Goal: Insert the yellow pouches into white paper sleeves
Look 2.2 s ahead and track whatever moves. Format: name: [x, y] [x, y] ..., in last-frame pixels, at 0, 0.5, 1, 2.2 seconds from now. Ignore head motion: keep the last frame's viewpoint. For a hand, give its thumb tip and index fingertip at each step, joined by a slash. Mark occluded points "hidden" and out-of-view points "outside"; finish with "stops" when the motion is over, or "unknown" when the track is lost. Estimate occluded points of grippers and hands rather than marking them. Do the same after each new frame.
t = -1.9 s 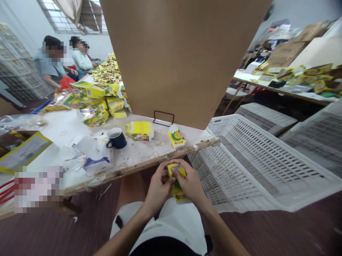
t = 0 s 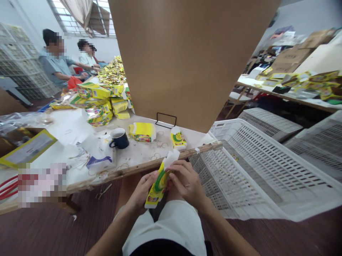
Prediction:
yellow carton with green logo: [160, 183] [159, 186] [160, 181] [168, 198]
left hand: [160, 172]/[165, 175] [163, 178]/[169, 177] [159, 175]/[163, 166] [167, 193]/[165, 172]
right hand: [172, 174]/[167, 170] [168, 177]/[170, 178] [169, 173]/[164, 173] [177, 177]/[172, 173]

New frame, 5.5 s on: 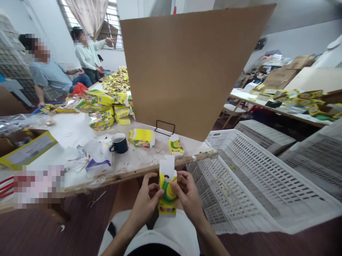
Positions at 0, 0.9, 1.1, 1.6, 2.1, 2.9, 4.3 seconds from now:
yellow carton with green logo: [168, 190] [169, 204] [169, 203] [244, 164] hidden hidden hidden
yellow carton with green logo: [175, 145] [175, 145] [175, 145] [175, 145] [174, 144] [151, 181] [166, 187]
left hand: [166, 188]/[161, 177] [168, 200]/[171, 182] [168, 199]/[169, 181] [166, 192]/[165, 177] [165, 189]/[166, 183] [149, 175]/[156, 171] [164, 191]/[157, 169]
right hand: [176, 183]/[178, 172] [174, 190]/[172, 182] [171, 191]/[172, 181] [222, 161]/[234, 155] [174, 152]/[177, 149] [155, 199]/[155, 208] [174, 184]/[175, 170]

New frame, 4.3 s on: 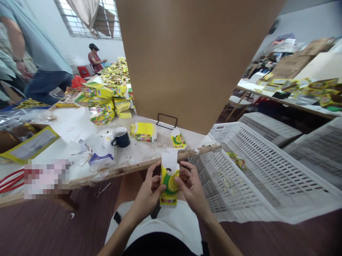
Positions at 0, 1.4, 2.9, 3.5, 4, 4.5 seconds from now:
yellow carton with green logo: [169, 181] [183, 180] hidden hidden hidden hidden
yellow carton with green logo: [178, 139] [178, 139] [156, 193] [157, 189] [159, 188] [167, 182]
left hand: [167, 185]/[160, 163] [173, 188]/[168, 169] [160, 176]/[171, 191] [162, 179]/[168, 186] [163, 178]/[167, 179] [165, 183]/[159, 165]
right hand: [177, 178]/[178, 164] [194, 170]/[190, 166] [164, 184]/[163, 182] [169, 180]/[169, 180] [167, 180]/[169, 167] [175, 176]/[176, 164]

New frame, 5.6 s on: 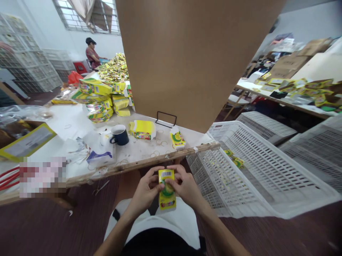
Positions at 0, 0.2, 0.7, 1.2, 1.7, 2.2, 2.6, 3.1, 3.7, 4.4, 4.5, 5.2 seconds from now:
yellow carton with green logo: [177, 138] [177, 138] [177, 138] [174, 137] [159, 169] [158, 174] [157, 176] [155, 180] [161, 188] [164, 180] [165, 183] [167, 190]
yellow carton with green logo: hidden hidden hidden hidden hidden [168, 163] [186, 139] [182, 142] stops
left hand: [168, 186]/[166, 170] [170, 188]/[168, 170] [167, 183]/[164, 168] [166, 181]/[166, 173] [155, 171]/[161, 171] [156, 171]/[158, 168] [155, 170]/[154, 165] [161, 177]/[162, 173] [163, 180]/[168, 181] [164, 180]/[157, 161] [165, 185]/[162, 165] [167, 185]/[166, 170]
right hand: [167, 178]/[167, 169] [172, 176]/[170, 169] [178, 148]/[180, 140] [172, 140]/[175, 140] [156, 194]/[156, 200] [171, 167]/[171, 172] [187, 141]/[189, 145] [164, 181]/[158, 166] [164, 179]/[166, 181] [171, 174]/[171, 163] [173, 175]/[170, 167] [170, 178]/[169, 169]

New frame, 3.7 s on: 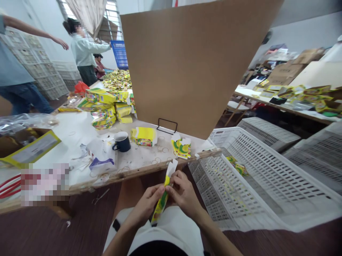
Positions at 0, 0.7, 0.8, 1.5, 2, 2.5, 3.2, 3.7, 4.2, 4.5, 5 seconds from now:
yellow carton with green logo: [163, 195] [166, 187] [167, 189] [169, 197] [178, 188] hidden hidden hidden hidden hidden hidden
yellow carton with green logo: [183, 149] [183, 149] [183, 149] [183, 149] [183, 149] [181, 150] [156, 187] [159, 196] [160, 196] [162, 196] [164, 199]
left hand: [164, 187]/[170, 189] [166, 188]/[159, 168] [167, 192]/[164, 172] [169, 193]/[168, 177] [168, 191]/[163, 172] [165, 186]/[163, 176] [155, 179]/[166, 180] [160, 184]/[173, 192] [163, 184]/[172, 195] [166, 186]/[169, 193] [167, 191]/[175, 190]
right hand: [166, 186]/[168, 188] [173, 181]/[173, 170] [174, 182]/[172, 175] [172, 185]/[170, 176] [189, 173]/[188, 168] [184, 155]/[183, 151] [157, 201]/[159, 188] [162, 197]/[161, 185] unknown

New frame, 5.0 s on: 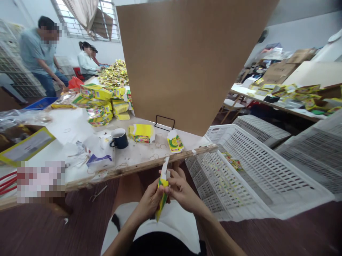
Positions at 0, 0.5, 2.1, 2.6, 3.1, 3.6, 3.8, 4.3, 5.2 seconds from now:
yellow carton with green logo: [162, 192] [162, 185] [163, 173] [165, 182] [168, 192] [169, 191] [169, 191] [201, 163] hidden
left hand: [165, 185]/[173, 184] [165, 182]/[169, 181] [163, 192]/[158, 170] unknown
right hand: [161, 188]/[160, 191] [167, 180]/[167, 169] unknown

